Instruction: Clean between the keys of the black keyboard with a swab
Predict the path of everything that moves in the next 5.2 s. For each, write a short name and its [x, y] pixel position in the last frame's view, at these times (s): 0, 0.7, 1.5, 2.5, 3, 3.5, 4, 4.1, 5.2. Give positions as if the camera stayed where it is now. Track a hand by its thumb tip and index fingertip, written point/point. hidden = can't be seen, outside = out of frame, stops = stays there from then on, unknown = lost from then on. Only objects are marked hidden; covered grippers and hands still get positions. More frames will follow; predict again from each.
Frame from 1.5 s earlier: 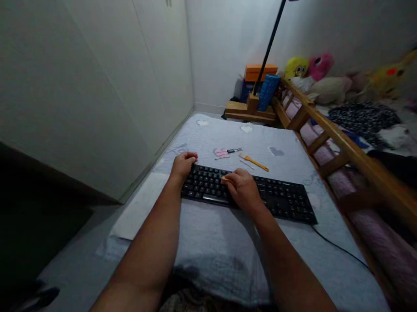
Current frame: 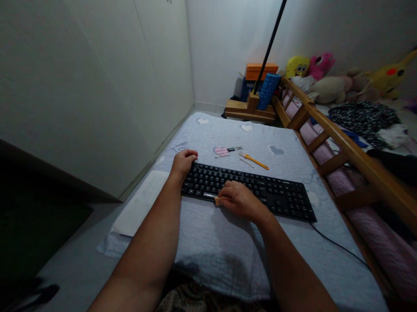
small orange cleaning brush: [218, 201] [219, 193] [225, 181] [230, 177] [226, 184] [228, 178] [224, 185] stops
right hand: [219, 200]/[219, 205] [219, 192]/[218, 196] [226, 182]/[226, 186] [231, 178]/[230, 180] [226, 182]/[226, 188] [229, 179]/[228, 181] [224, 185]/[224, 188] stops

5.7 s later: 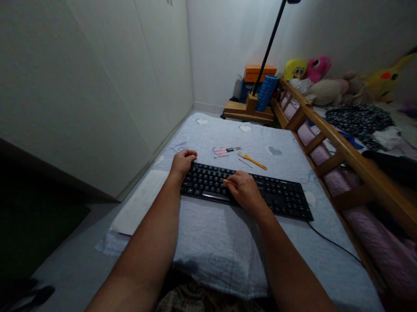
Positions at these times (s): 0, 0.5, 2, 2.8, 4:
small orange cleaning brush: [225, 182] [222, 191] [225, 191] [220, 192] [221, 197]
right hand: [225, 182]/[225, 186] [221, 189]/[221, 195] [225, 190]/[225, 195] [221, 191]/[221, 196] [222, 195]/[222, 200]

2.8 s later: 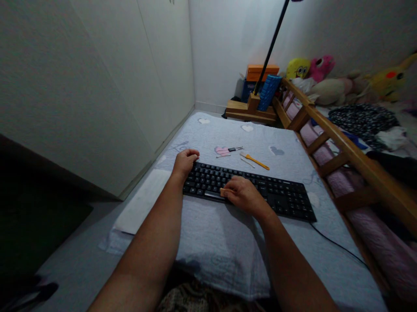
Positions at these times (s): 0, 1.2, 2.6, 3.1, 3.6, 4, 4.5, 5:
small orange cleaning brush: [223, 192] [224, 197] [230, 182] [227, 192] [240, 173] [236, 181] [235, 193] [239, 176]
right hand: [223, 191]/[223, 196] [225, 195]/[225, 200] [231, 181]/[230, 186] [230, 191]/[227, 196] [241, 172]/[238, 174] [237, 180]/[235, 185] [237, 192]/[235, 197] [241, 175]/[238, 178]

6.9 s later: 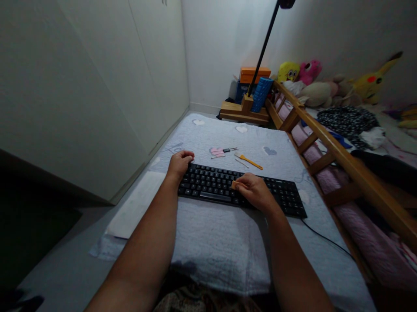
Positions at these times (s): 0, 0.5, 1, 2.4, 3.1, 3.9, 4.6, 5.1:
small orange cleaning brush: [235, 185] [236, 175] [233, 189] [239, 181] [238, 203] [241, 176] [238, 203] [244, 176]
right hand: [236, 184]/[234, 188] [237, 176]/[233, 177] [235, 188]/[232, 193] [239, 182]/[237, 184] [237, 202]/[239, 208] [242, 178]/[239, 179] [239, 202]/[238, 207] [247, 176]/[243, 178]

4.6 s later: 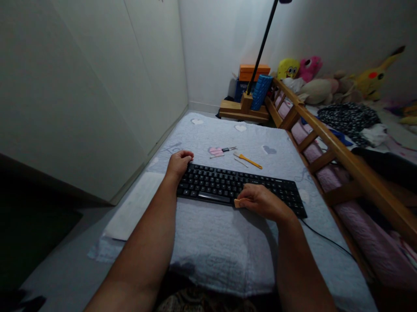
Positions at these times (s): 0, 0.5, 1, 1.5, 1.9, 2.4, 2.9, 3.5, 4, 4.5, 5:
small orange cleaning brush: [237, 203] [244, 176] [241, 185] [240, 192] [242, 204] [246, 176] [244, 188] [244, 176] [242, 188] [245, 185] [248, 183]
right hand: [238, 202]/[237, 207] [246, 176]/[242, 177] [243, 184]/[240, 187] [241, 191]/[240, 196] [243, 202]/[241, 209] [249, 176]/[245, 177] [246, 188]/[243, 192] [247, 176]/[242, 177] [243, 188]/[240, 192] [246, 185]/[244, 188] [249, 183]/[246, 186]

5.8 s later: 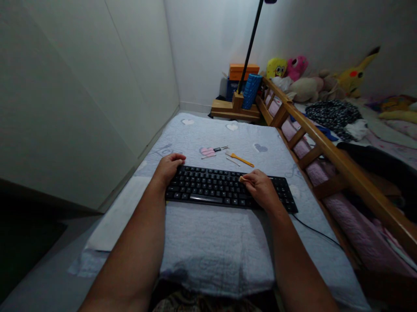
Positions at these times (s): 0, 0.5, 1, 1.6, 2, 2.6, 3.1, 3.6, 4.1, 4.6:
small orange cleaning brush: [242, 179] [242, 192] [239, 180] [237, 201] [242, 186] [242, 187] [241, 206] [242, 178] [251, 179] [250, 178]
right hand: [243, 179]/[240, 181] [243, 191]/[239, 194] [241, 181]/[237, 183] [238, 201]/[236, 205] [244, 186]/[240, 189] [243, 187]/[240, 190] [242, 205]/[240, 210] [245, 178]/[240, 179] [255, 180]/[249, 181] [254, 180]/[248, 181]

